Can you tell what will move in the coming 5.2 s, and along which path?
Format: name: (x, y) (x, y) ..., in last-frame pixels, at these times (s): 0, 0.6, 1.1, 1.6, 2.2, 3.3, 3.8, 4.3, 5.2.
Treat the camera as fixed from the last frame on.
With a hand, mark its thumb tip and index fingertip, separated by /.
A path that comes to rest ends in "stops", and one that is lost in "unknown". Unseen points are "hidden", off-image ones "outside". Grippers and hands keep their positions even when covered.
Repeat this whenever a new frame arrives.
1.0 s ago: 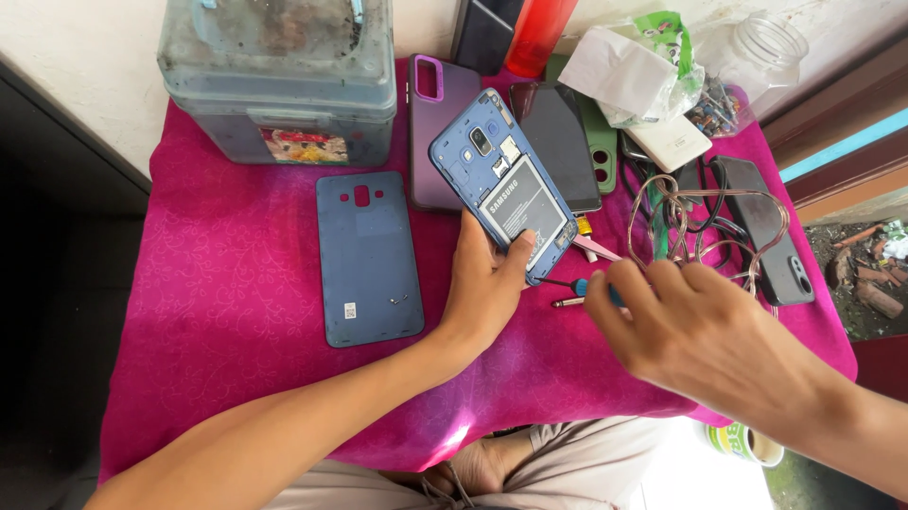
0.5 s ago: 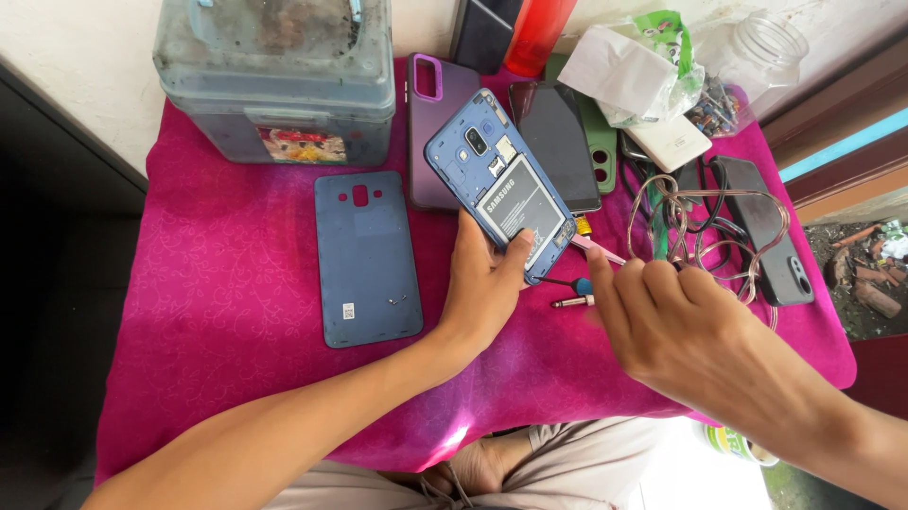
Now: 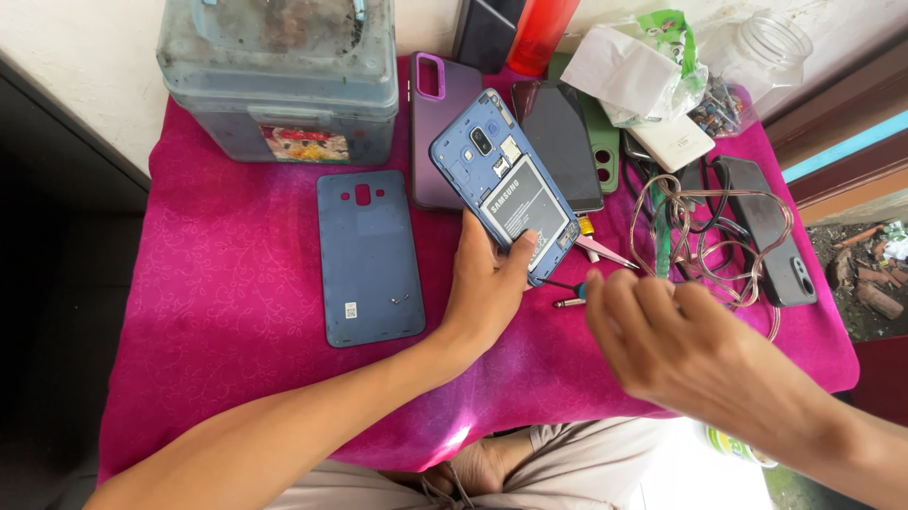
blue and black screwdriver: (624, 299) (637, 298) (641, 289) (616, 312) (633, 318) (650, 284) (656, 284) (657, 277) (600, 285)
right hand: (622, 297)/(614, 279) (626, 292)/(571, 255) (634, 281)/(597, 250) (624, 319)/(593, 293) (622, 341)/(628, 256) (640, 302)/(652, 256) (635, 299)/(632, 275) (623, 295)/(658, 223) (551, 316)/(558, 287)

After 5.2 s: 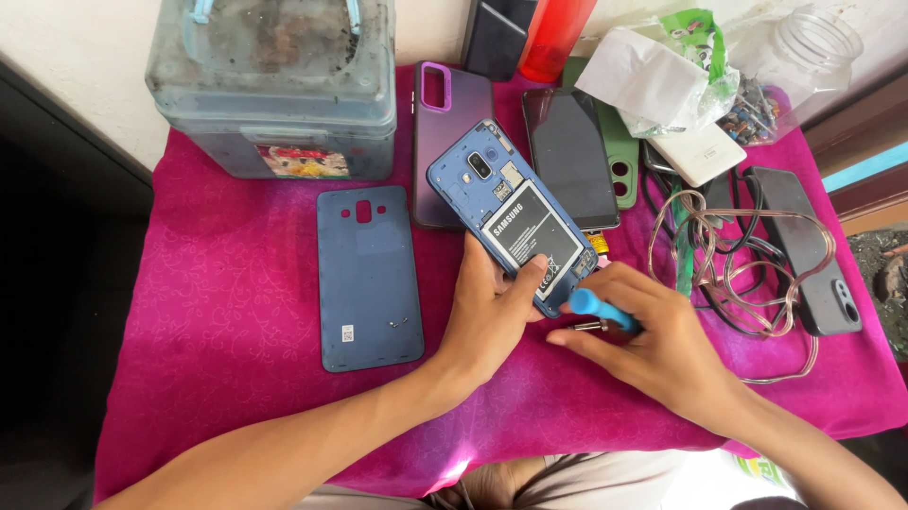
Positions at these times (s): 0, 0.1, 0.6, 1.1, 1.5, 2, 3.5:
blue Samsung phone with exposed battery: (512, 215) (512, 214) (526, 213) (509, 206) (520, 206) (539, 224) (540, 228)
blue and black screwdriver: (610, 313) (602, 310) (575, 323) (573, 317) (555, 337) (749, 260) (684, 339)
left hand: (539, 260)/(515, 217) (539, 260)/(515, 213) (550, 266)/(535, 229) (541, 260)/(504, 212) (547, 261)/(524, 216) (570, 289)/(544, 225) (567, 318)/(552, 224)
right hand: (555, 345)/(564, 313) (548, 335)/(557, 304) (567, 325)/(560, 311) (565, 320)/(564, 305) (559, 335)/(563, 317) (735, 272)/(716, 248) (665, 355)/(668, 330)

